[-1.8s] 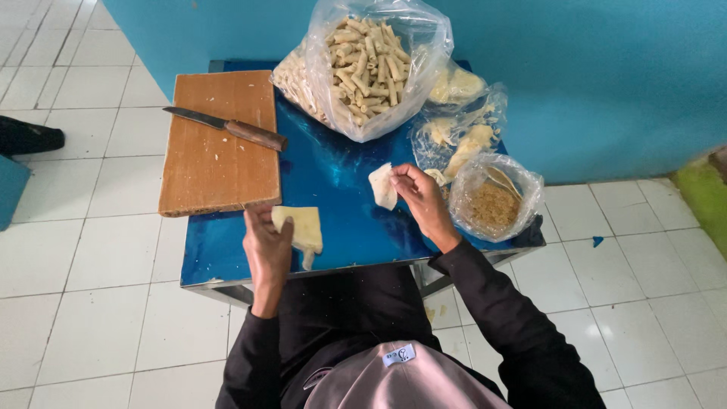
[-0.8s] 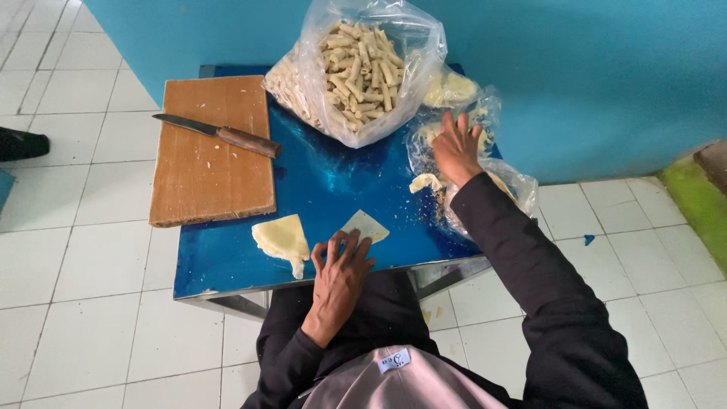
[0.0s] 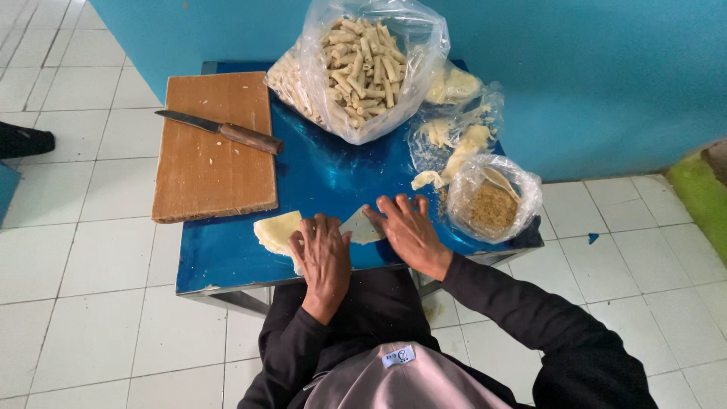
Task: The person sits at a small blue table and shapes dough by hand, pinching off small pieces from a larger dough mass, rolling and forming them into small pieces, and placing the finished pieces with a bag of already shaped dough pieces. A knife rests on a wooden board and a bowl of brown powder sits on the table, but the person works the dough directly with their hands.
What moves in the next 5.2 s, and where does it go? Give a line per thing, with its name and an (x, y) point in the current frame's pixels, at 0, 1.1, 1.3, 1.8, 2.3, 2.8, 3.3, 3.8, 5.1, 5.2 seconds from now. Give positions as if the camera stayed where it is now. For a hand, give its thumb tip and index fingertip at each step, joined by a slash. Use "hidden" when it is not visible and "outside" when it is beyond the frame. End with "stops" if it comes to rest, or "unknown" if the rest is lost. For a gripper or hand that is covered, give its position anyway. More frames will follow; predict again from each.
left hand: (351, 235)/(337, 224) (342, 223)/(343, 219) (342, 225)/(344, 215) (345, 217)/(342, 202) (353, 220)/(349, 204) (362, 235)/(359, 215) (356, 229)/(358, 218) (364, 238)/(361, 220) (357, 224)/(359, 209) (358, 219)/(359, 210)
right hand: (386, 219)/(363, 205) (489, 206)/(484, 202) (482, 204)/(480, 203) (480, 187)/(485, 194) (360, 220)/(361, 218) (406, 237)/(383, 223) (385, 236)/(383, 218) (372, 226)/(368, 218) (366, 216)/(366, 214) (366, 214)/(367, 214)

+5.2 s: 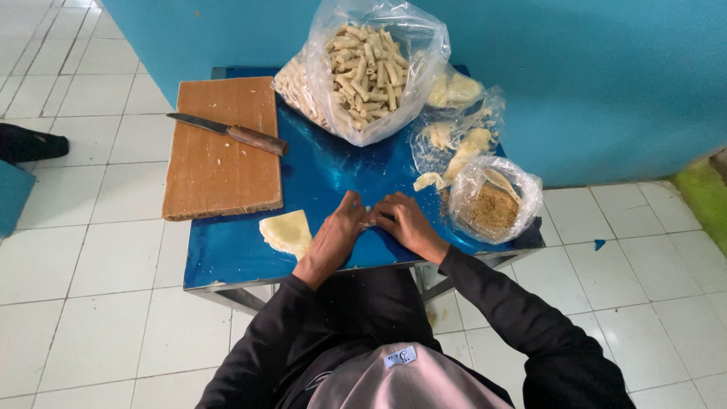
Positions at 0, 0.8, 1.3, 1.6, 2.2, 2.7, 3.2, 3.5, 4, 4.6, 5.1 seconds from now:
thin dough wrapper: (367, 222) (367, 215) (366, 208) (361, 211) (359, 218) (341, 193) hidden hidden hidden hidden hidden
left hand: (364, 225)/(365, 216) (359, 214)/(359, 213) (351, 214)/(361, 206) (334, 214)/(342, 193) (356, 219)/(356, 202) (337, 235)/(318, 213) (259, 232)/(256, 221) (217, 256)/(157, 254) (201, 353)/(122, 394) (278, 225)/(262, 208) (259, 280)/(264, 284)
right hand: (372, 220)/(373, 220) (374, 220)/(375, 213) (378, 215)/(372, 206) (371, 215)/(365, 206) (370, 217)/(363, 215) (352, 195)/(345, 199) (278, 244)/(282, 223) (281, 230)/(285, 225) (282, 227)/(289, 226) (287, 214)/(289, 216) (277, 228)/(295, 224)

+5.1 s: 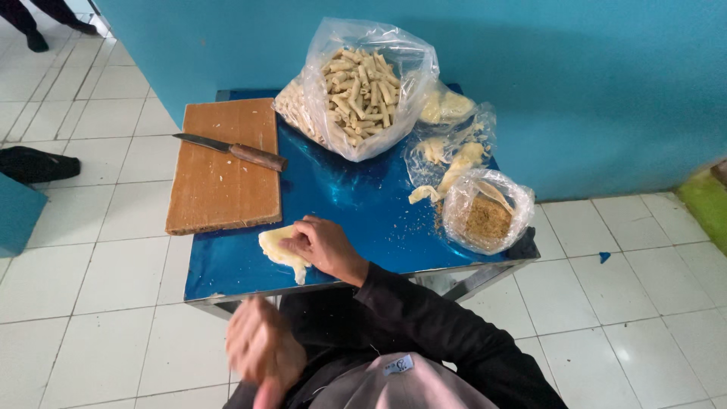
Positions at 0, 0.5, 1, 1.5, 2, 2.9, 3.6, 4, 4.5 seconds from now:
thin dough wrapper: hidden hidden hidden hidden hidden (303, 224) (353, 223) stops
thin dough wrapper: hidden hidden hidden hidden hidden hidden (317, 238) (356, 239) (318, 245)
left hand: (262, 296)/(267, 300) (282, 242)/(260, 234) (289, 239)/(280, 239) (278, 297)/(286, 283) (300, 239)/(293, 227) (281, 224)/(277, 231) (313, 235)/(290, 215) (353, 239)/(334, 220) (314, 241)/(300, 222)
right hand: (281, 244)/(298, 241) (289, 235)/(291, 230) (295, 236)/(294, 233) (292, 230)/(293, 232) (293, 226)/(295, 228) (318, 207)/(312, 208) (368, 235)/(362, 222) (369, 236)/(372, 231) (419, 182)/(401, 179)

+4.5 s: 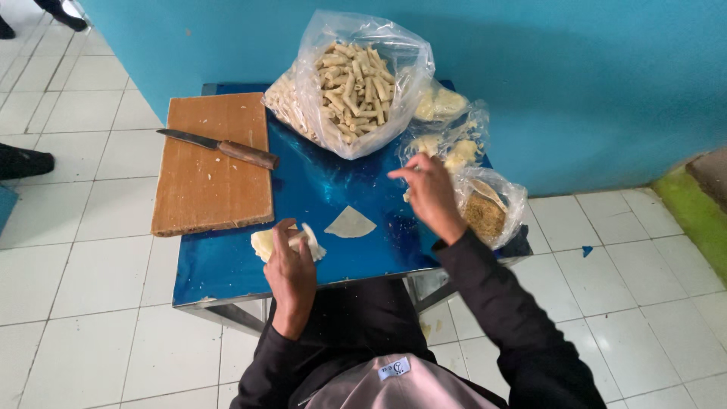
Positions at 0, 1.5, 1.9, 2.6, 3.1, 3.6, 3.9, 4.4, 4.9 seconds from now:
thin dough wrapper: (309, 242) (287, 240) (292, 240) (355, 241) (383, 253) stops
left hand: (304, 238)/(290, 219) (352, 250)/(345, 232) (277, 232)/(270, 219) (344, 237)/(345, 230) (374, 252)/(367, 236) (366, 258)/(361, 241) stops
right hand: (410, 179)/(392, 176) (396, 205)/(373, 193) (329, 231)/(318, 209) (361, 244)/(358, 202) (386, 234)/(388, 201) (407, 256)/(375, 239) (433, 209)/(410, 193) (412, 194)/(396, 187) (488, 209)/(474, 206)

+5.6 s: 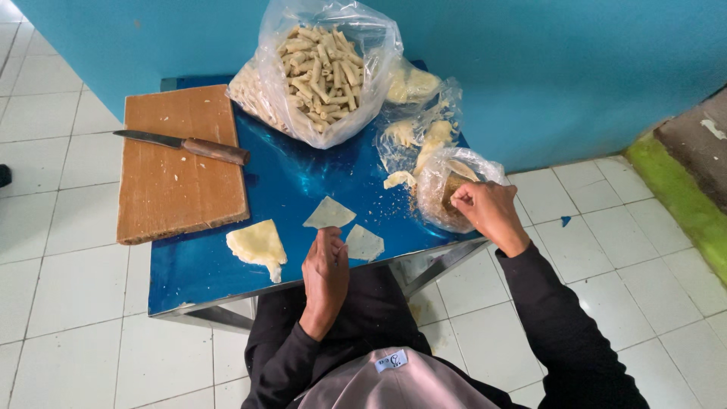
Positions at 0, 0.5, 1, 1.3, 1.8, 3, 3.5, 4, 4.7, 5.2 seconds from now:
thin dough wrapper: (365, 243) (361, 244) (364, 246) (364, 243) (362, 241) (359, 244) (358, 240) (357, 241) (356, 229) (356, 234)
left hand: (342, 247)/(337, 233) (351, 247)/(345, 228) (359, 263)/(355, 240) (357, 256)/(354, 242) (355, 258)/(354, 244) (358, 260)/(357, 254) (355, 246)/(355, 245) (355, 250)/(355, 240) (347, 232)/(350, 222) (313, 222)/(306, 211)
right hand: (450, 201)/(455, 204) (361, 250)/(361, 247) (400, 260)/(375, 247) (410, 247)/(391, 245) (377, 260)/(376, 240) (371, 256)/(367, 249) (366, 248)/(364, 246) (369, 245)/(365, 238) (376, 236)/(361, 224) (367, 235)/(366, 229)

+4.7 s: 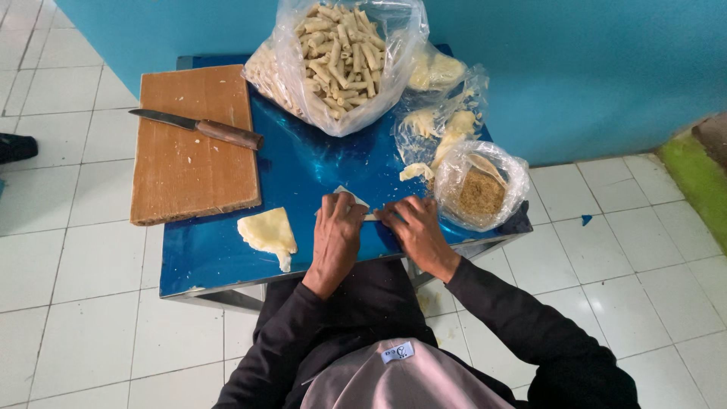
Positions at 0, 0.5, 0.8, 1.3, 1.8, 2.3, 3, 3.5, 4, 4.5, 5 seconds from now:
thin dough wrapper: (344, 197) (344, 197) (344, 197) (363, 198) (360, 226) (354, 227) (359, 223) (362, 222) (358, 222) stops
left hand: (361, 218)/(364, 208) (327, 206)/(320, 195) (325, 205)/(321, 203) (359, 194)/(356, 192) (338, 233)/(329, 214) (347, 229)/(334, 207) (356, 239)/(353, 224) (349, 235)/(354, 228) (350, 236)/(355, 228) (354, 232)/(356, 226) (354, 239)/(353, 227)
right hand: (391, 224)/(375, 211) (381, 222)/(380, 216) (383, 91)/(381, 67) (477, 189)/(473, 186) (465, 187)/(467, 191) (352, 233)/(358, 229) (387, 235)/(361, 227) (408, 243)/(381, 238) (370, 239)/(370, 225) (368, 223)/(366, 223) (364, 232)/(363, 224)

